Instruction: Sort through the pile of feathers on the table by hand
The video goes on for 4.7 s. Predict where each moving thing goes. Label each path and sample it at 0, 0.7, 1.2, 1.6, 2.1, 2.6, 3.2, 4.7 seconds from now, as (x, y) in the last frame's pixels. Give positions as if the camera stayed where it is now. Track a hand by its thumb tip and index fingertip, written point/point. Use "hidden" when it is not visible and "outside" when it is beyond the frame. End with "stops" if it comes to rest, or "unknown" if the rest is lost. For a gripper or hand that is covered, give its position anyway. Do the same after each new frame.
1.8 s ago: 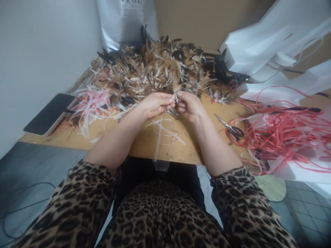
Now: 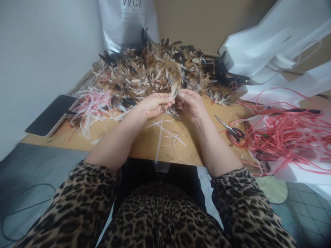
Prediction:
small bunch of tan feathers: (174, 90) (175, 90) (178, 92) (179, 94) (176, 92) (171, 90) (172, 89) (167, 84)
left hand: (174, 100)/(173, 99) (176, 99)/(176, 100) (176, 103)/(176, 103) (177, 104)/(177, 104) (176, 104)/(176, 105) (173, 99)/(173, 100) (174, 98)/(174, 99) (169, 93)/(169, 93)
right hand: (178, 94)/(179, 95) (176, 95)/(181, 98) (174, 95)/(179, 101) (175, 96)/(183, 102) (172, 97)/(178, 103) (173, 97)/(175, 93) (172, 102)/(174, 98) (176, 97)/(178, 98)

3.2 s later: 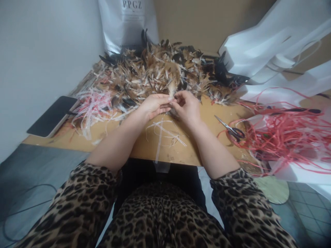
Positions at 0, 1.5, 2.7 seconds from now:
small bunch of tan feathers: (172, 90) (167, 85) (175, 91)
left hand: (174, 98)/(174, 99) (169, 93)/(169, 93) (175, 100)/(174, 100)
right hand: (172, 102)/(174, 99) (176, 97)/(178, 98) (175, 97)/(177, 98)

